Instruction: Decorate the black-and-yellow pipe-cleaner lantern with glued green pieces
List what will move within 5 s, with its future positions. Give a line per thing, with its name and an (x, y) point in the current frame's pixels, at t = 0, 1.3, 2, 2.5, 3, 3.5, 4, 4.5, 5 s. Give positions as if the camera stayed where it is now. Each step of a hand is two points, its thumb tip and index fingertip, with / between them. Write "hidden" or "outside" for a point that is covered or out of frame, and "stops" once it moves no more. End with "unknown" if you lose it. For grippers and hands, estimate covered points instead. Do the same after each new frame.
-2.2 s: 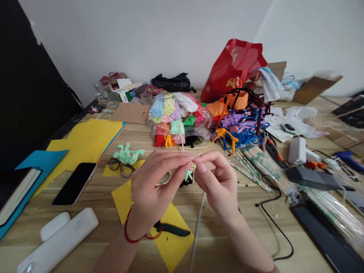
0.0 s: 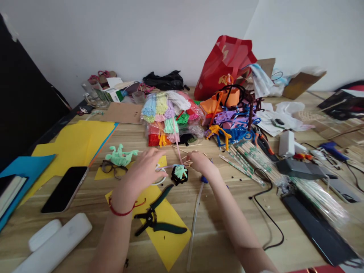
black-and-yellow pipe-cleaner lantern with green top: (180, 174) (164, 156) (166, 147) (173, 141) (176, 141) (177, 143) (175, 144) (171, 145) (173, 146)
short wooden stick: hidden hidden (187, 139) (179, 153) (181, 151) (180, 152) stops
left hand: (164, 172)/(168, 154) (167, 160)/(165, 150) (169, 154)/(162, 139) (180, 155)/(166, 130) (168, 153)/(177, 132) (167, 154)/(178, 132) (166, 154)/(177, 132) (165, 152)/(175, 131) (167, 151)/(175, 133)

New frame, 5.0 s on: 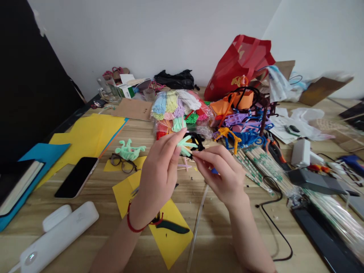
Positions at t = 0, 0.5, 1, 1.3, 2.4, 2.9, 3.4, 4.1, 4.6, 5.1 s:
black-and-yellow pipe-cleaner lantern with green top: (190, 145) (188, 146) (186, 171) (184, 173) stops
green-handled wire stripper: (159, 220) (159, 220) (159, 220) (159, 220) (164, 220) (151, 201) (148, 166) (158, 165) (155, 168) (155, 171)
short wooden stick: (189, 151) (188, 150) (201, 139) (207, 137) (203, 144) (199, 147) (186, 165) (169, 176) (170, 175) (165, 180)
left hand: (180, 150)/(189, 132) (179, 146)/(186, 136) (187, 158)/(190, 161) (186, 164)/(187, 159) (175, 234)/(178, 197) (102, 174)/(145, 139) (117, 142)/(146, 121) (133, 140)/(157, 121) (134, 146)/(154, 125) (132, 150)/(144, 129)
right hand: (197, 160)/(192, 155) (195, 158)/(190, 155) (208, 149)/(205, 147) (213, 148)/(211, 146) (210, 155)/(208, 153) (206, 159)/(204, 157) (188, 172)/(189, 169) (174, 181)/(175, 179) (174, 181)/(176, 180) (171, 187)/(173, 185)

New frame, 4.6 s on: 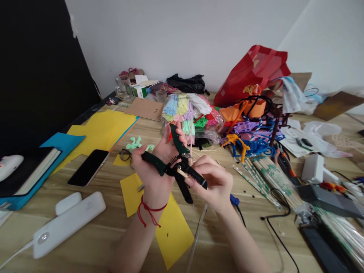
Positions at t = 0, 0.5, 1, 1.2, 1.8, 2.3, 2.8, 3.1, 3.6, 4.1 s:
green-handled wire stripper: (176, 163) (172, 167) (171, 169) stops
short wooden stick: (183, 173) (177, 177) (174, 183) (176, 181) (184, 175) (181, 177) (180, 179) (179, 178) (177, 182) (175, 183)
left hand: (151, 142)/(170, 125) (148, 146)/(160, 127) (152, 147)/(162, 127) (151, 147)/(165, 127) (138, 150)/(152, 137) (124, 152)/(145, 138) (125, 150)/(150, 133) (125, 150)/(151, 134) (133, 145)/(151, 137) (140, 139)/(159, 130)
right hand: (186, 179)/(189, 178) (182, 185)/(185, 183) (180, 192)/(183, 190) (182, 188)/(186, 189) (185, 179)/(195, 189) (181, 184)/(188, 192) (181, 186)/(187, 191) (181, 185)/(187, 191) (180, 187)/(189, 196) (181, 187)/(185, 197)

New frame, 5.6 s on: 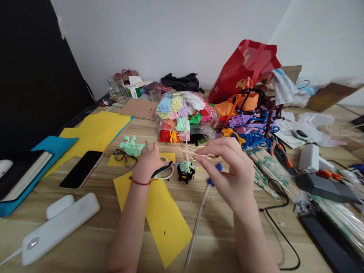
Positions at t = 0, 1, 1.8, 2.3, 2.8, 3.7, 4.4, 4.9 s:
green-handled wire stripper: (155, 171) (142, 172) stops
short wooden stick: (193, 155) (197, 140) (182, 177) (173, 200) stops
left hand: (169, 161)/(158, 143) (196, 141)/(195, 147) (167, 130)/(164, 123) (140, 122)/(138, 117) (76, 123)/(67, 112) (90, 122)/(86, 114) (125, 121)/(130, 119) (175, 124)/(178, 125)
right hand: (198, 156)/(198, 157) (204, 142)/(199, 142) (159, 189)/(160, 186) (197, 150)/(191, 149) (188, 148)/(190, 148) (177, 128)/(179, 124) (177, 126)/(179, 122) unknown

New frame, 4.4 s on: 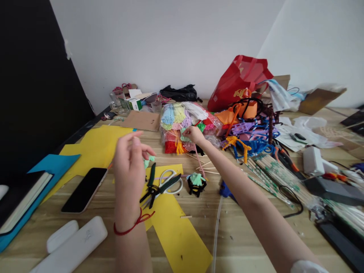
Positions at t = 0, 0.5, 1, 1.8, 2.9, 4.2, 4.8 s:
thin bamboo sliver: hidden hidden hidden (232, 169) (232, 161) (230, 165) (231, 165)
light green pipe cleaner: (185, 133) (185, 134) (186, 135) (241, 172) (234, 164) (234, 168) (237, 170)
left hand: (141, 138)/(144, 136) (182, 135)/(184, 136) unknown

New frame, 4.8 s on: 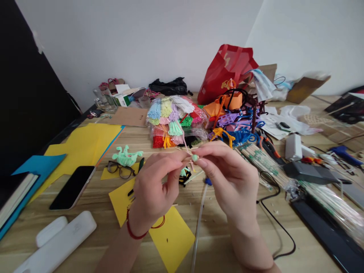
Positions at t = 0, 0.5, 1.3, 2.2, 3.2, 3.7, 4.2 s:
thin bamboo sliver: (191, 154) (192, 153) (192, 153) (191, 165) (191, 152) (191, 158) (185, 150)
light green pipe cleaner: (195, 158) (196, 156) (196, 156) (198, 161) (196, 151) (195, 155) (185, 154)
left hand: (180, 160)/(188, 168) (184, 161)/(190, 170) (185, 167)/(194, 164) (192, 170)/(199, 168) (188, 156)/(189, 159) (189, 161)/(193, 156) (186, 149)/(181, 162)
right hand: (197, 161)/(194, 156) (195, 158)/(197, 157) (189, 163)/(196, 156) (193, 168)/(201, 163) (196, 151)/(198, 155) (192, 157)/(192, 160) (191, 163)/(185, 154)

